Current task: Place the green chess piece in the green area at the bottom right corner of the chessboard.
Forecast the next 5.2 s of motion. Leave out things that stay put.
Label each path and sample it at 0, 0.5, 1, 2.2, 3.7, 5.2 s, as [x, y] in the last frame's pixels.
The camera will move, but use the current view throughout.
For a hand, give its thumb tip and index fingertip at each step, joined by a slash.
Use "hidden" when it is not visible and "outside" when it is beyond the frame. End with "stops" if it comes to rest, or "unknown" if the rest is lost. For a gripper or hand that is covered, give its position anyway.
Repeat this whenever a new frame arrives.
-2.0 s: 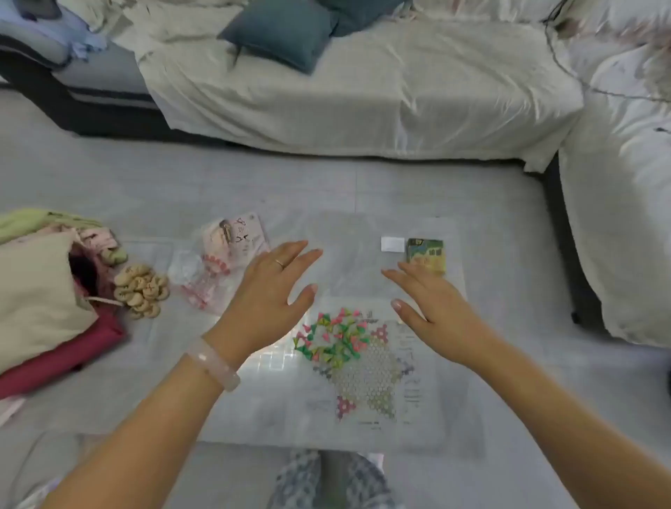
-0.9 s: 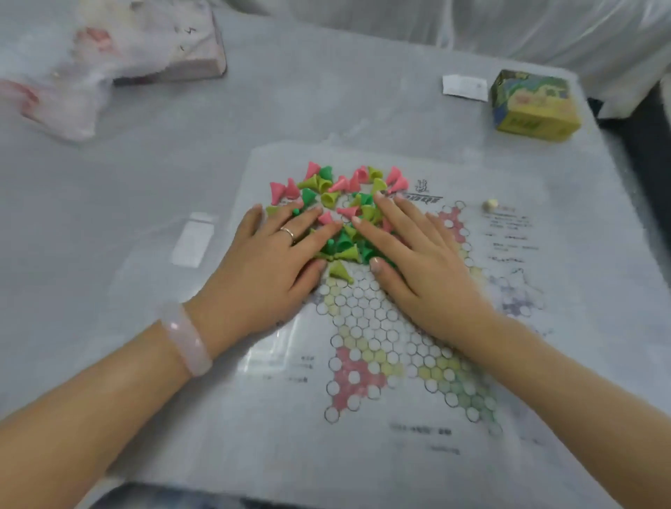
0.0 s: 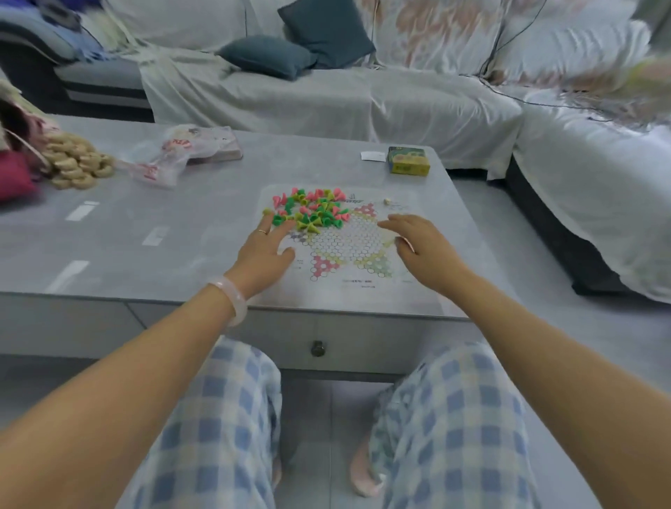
green cone game piece: hidden hidden hidden hidden [347, 216] [387, 236]
left hand: [293, 244]/[298, 216] [312, 201]/[315, 196] [327, 223]/[334, 202] [323, 219]/[327, 215] [344, 215]/[350, 210] [342, 220]/[339, 213]
right hand: [399, 236]/[379, 220] [365, 206]/[353, 194] [375, 209]/[363, 204] [367, 233]/[360, 229] [365, 214]/[363, 209] [392, 232]/[389, 233]

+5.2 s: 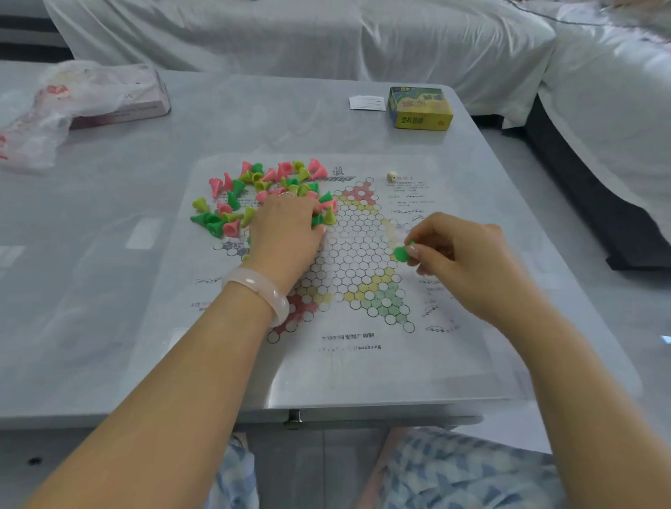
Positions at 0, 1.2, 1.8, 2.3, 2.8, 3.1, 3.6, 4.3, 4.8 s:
green cone game piece: [401, 254] [409, 328] stops
green cone game piece: hidden [326, 221] [356, 239] [388, 258] [402, 266] [425, 279] [406, 306] stops
green cone game piece: hidden hidden hidden hidden hidden [254, 238] [264, 231] [270, 229] [361, 268]
yellow-green cone game piece: hidden hidden hidden [289, 235] [289, 235] [289, 235] [311, 241] [312, 261] hidden
left hand: [322, 215]/[317, 202] [331, 221]/[325, 214] [337, 216]/[336, 214] [386, 241]/[396, 269] [277, 211]/[276, 207] [248, 229]/[247, 222] [273, 229]/[272, 224] [277, 214]/[275, 219] [357, 263]/[357, 260]
right hand: [409, 245]/[405, 248] [405, 327]/[408, 323] [409, 315]/[401, 294] [396, 259]/[387, 247] [410, 265]/[401, 259] [432, 278]/[423, 276] [411, 302]/[404, 300] [411, 304]/[398, 293] [391, 272]/[384, 251]

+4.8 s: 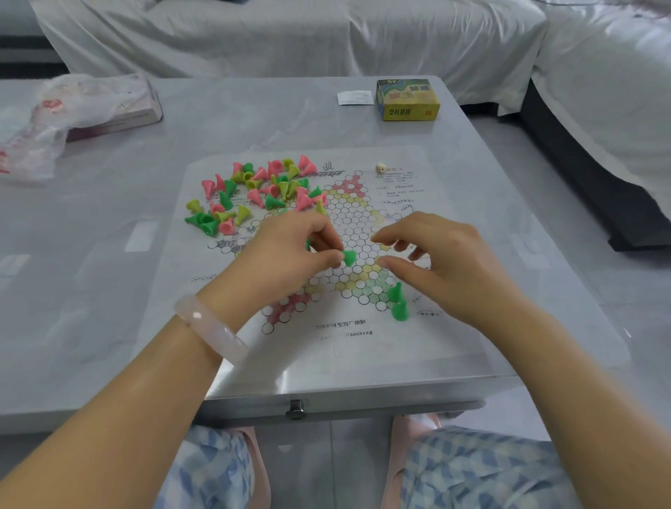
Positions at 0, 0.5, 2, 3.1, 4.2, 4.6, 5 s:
green cone game piece: [349, 257] [369, 260] [390, 278] stops
green cone game piece: [309, 245] [327, 251] [315, 248] hidden [382, 240] [394, 242] [390, 256]
green cone game piece: [270, 229] [270, 229] [270, 229] [270, 229] hidden hidden [280, 215]
left hand: [345, 253]/[346, 249] [368, 254]/[364, 247] [320, 230]/[317, 238] [335, 249]/[350, 240] [297, 212]/[302, 209] [271, 223]/[283, 216] [276, 212]/[288, 207]
right hand: [378, 259]/[370, 239] [372, 265]/[367, 257] [395, 274]/[387, 269] [393, 249]/[378, 246] [389, 240]/[384, 236] [403, 237]/[396, 237] [398, 250]/[391, 251]

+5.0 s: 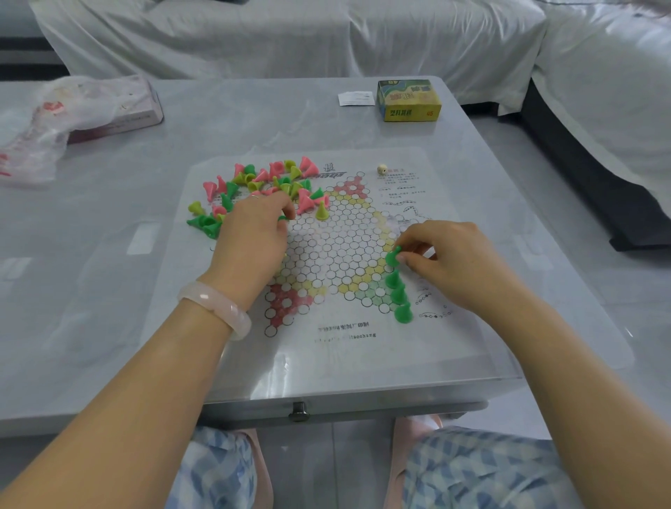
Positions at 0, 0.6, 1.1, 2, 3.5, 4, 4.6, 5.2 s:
green cone game piece: [283, 217] [301, 228] [324, 219] [352, 248] [370, 270] stops
green cone game piece: hidden hidden hidden hidden [196, 214] [196, 213] [279, 218] [330, 249]
left hand: [279, 214]/[290, 208] [296, 204]/[296, 210] [322, 207]/[324, 216] [214, 208]/[214, 195] [192, 209]/[207, 207] [193, 208]/[208, 206] [275, 218]/[278, 210] [334, 250]/[331, 245]
right hand: [401, 252]/[393, 252] [395, 257]/[388, 256] [394, 246]/[384, 236] [358, 243]/[351, 235] [372, 257]/[370, 253] [374, 265]/[372, 260] [364, 233]/[359, 231] [344, 239]/[341, 242]

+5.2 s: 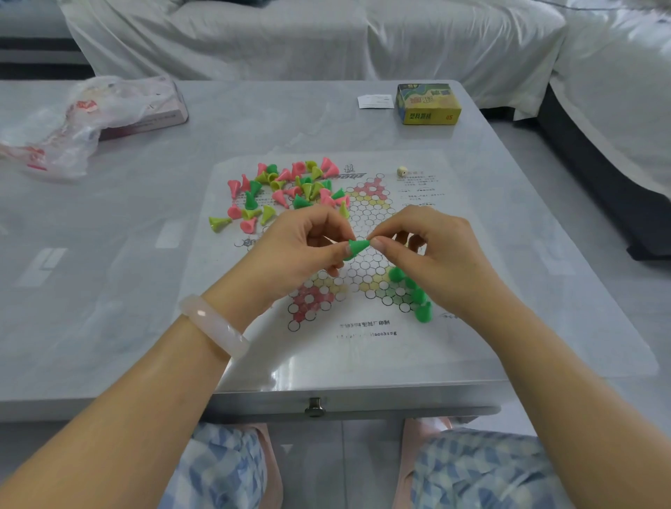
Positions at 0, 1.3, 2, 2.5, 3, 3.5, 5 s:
green cone game piece: [356, 248] [401, 288] stops
green cone game piece: hidden [346, 250] [347, 251] [364, 270] [373, 274] [378, 273] [406, 306]
left hand: [358, 249]/[356, 244] [349, 236]/[349, 241] [347, 237]/[348, 243] [364, 252]/[360, 269] [242, 213]/[248, 197] [255, 206]/[259, 198] [250, 197]/[259, 183]
right hand: [369, 238]/[366, 241] [396, 277]/[401, 278] [395, 280]/[396, 279] [369, 271]/[362, 264] [373, 265]/[371, 265] [379, 264]/[376, 262] [400, 299]/[402, 298]

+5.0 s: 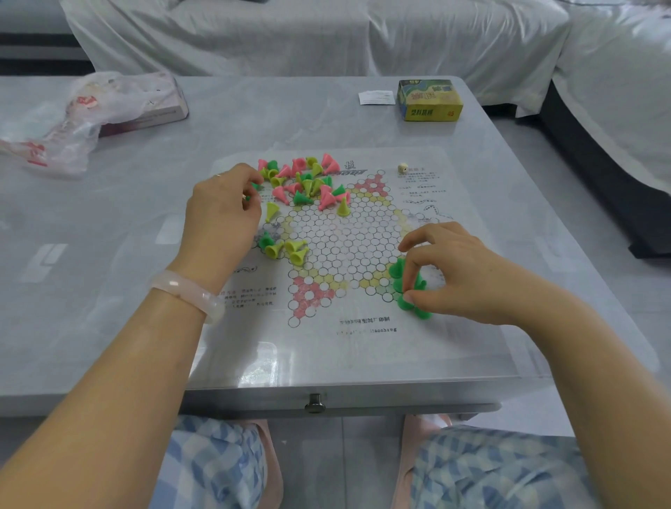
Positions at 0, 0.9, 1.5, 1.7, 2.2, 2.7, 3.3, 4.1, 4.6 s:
green cone game piece: [340, 191] [340, 191] [340, 191] [334, 190] [351, 198] [372, 209] [390, 245] [390, 255] [391, 256]
green cone game piece: [265, 240] hidden hidden [235, 230] [234, 229] [264, 219] [273, 226] stops
left hand: [250, 194]/[259, 179] [278, 225]/[275, 229] [242, 222]/[255, 229] [244, 226]/[250, 230] [239, 226]/[249, 223] [268, 221]/[274, 201] [279, 229]/[284, 210] stops
right hand: [400, 296]/[402, 294] [374, 235]/[367, 241] [354, 184]/[340, 162] [344, 195]/[325, 183] [349, 195]/[336, 192] [372, 203]/[369, 199] [399, 233]/[392, 235] [391, 239]/[391, 246] [392, 240]/[391, 246]

